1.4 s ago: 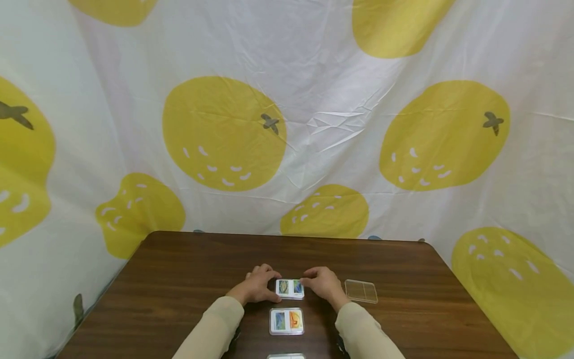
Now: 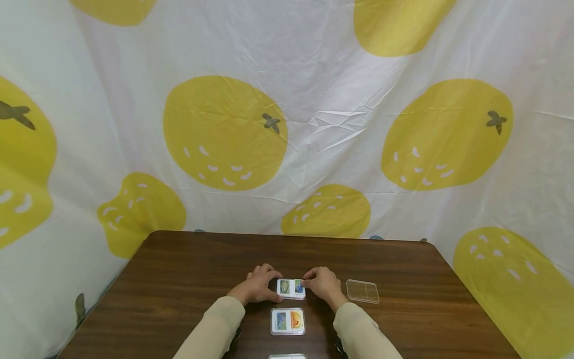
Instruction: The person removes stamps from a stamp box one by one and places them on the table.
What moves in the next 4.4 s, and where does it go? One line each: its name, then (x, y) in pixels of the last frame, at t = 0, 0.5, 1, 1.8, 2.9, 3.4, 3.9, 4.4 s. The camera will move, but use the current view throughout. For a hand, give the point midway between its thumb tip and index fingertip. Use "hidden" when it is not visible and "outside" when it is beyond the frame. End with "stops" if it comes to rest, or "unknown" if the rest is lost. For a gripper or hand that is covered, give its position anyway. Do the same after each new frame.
blue landscape stamp: (299, 286) (298, 286) (299, 286) (301, 285) (324, 285) (326, 289) stops
right hand: (305, 276) (305, 276) (304, 276) (308, 274) (328, 275) (332, 278) stops

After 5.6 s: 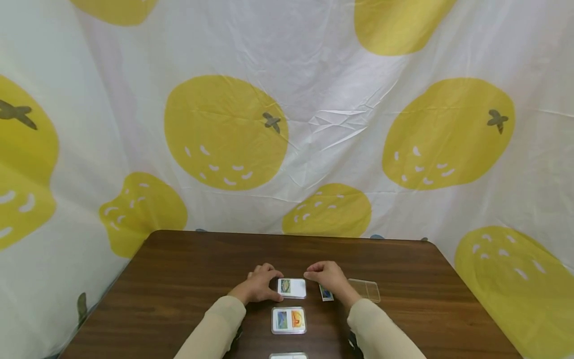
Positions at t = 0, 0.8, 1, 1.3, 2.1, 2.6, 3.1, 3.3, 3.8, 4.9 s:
green landscape stamp: (285, 285) (286, 285) (285, 285) (286, 285) (286, 285) (287, 284) (288, 284) (288, 283) (290, 281) (315, 282)
right hand: (309, 268) (295, 272) (294, 273) (293, 274) (293, 274) (293, 274) (294, 273) (294, 273) (295, 272) (320, 272)

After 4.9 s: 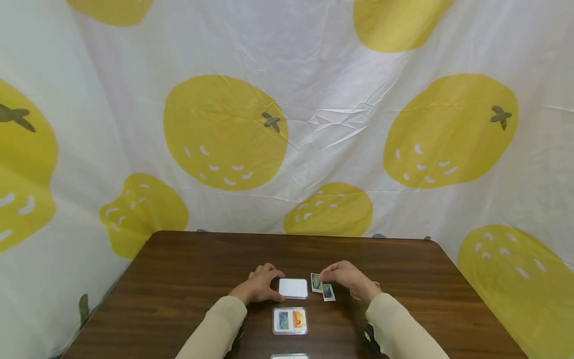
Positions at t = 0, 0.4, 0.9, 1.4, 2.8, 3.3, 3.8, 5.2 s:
green landscape stamp: (317, 282) (315, 290) stops
clear plastic box lid: (373, 287) (373, 287) (373, 287) (373, 287) (365, 289) (365, 291) (361, 287) (317, 279)
right hand: (321, 272) (321, 278) (321, 279) (320, 272) (369, 280) (367, 285) (364, 282) (323, 275)

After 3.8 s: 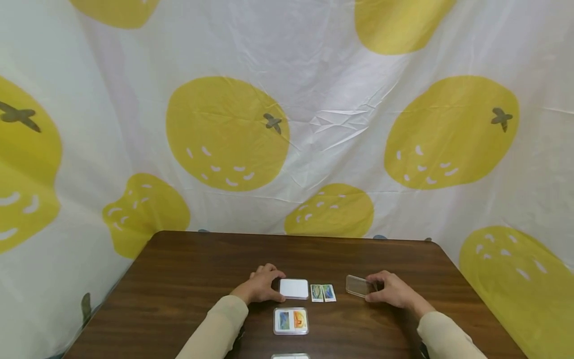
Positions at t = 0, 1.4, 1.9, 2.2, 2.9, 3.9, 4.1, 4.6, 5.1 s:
clear plastic box lid: (361, 287) (318, 279) (300, 281) (296, 281) (293, 285) stops
right hand: (364, 282) (323, 276) (307, 276) (303, 275) (302, 280) stops

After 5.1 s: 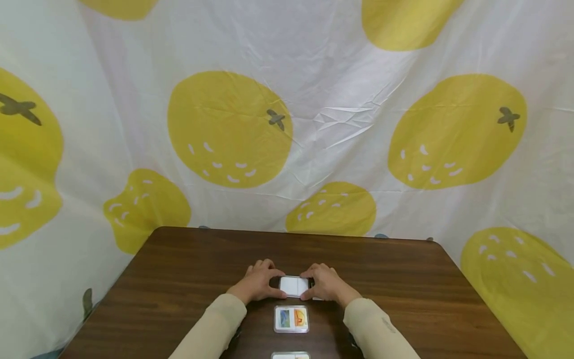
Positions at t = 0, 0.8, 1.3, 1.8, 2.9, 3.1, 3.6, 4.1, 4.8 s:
left hand: (290, 279) (290, 279) (290, 279) (286, 273) (277, 278) (276, 279) (280, 287) (283, 302) (284, 311)
right hand: (302, 281) (302, 281) (303, 280) (304, 272) (311, 282) (314, 286) (310, 299) (303, 306) (300, 308)

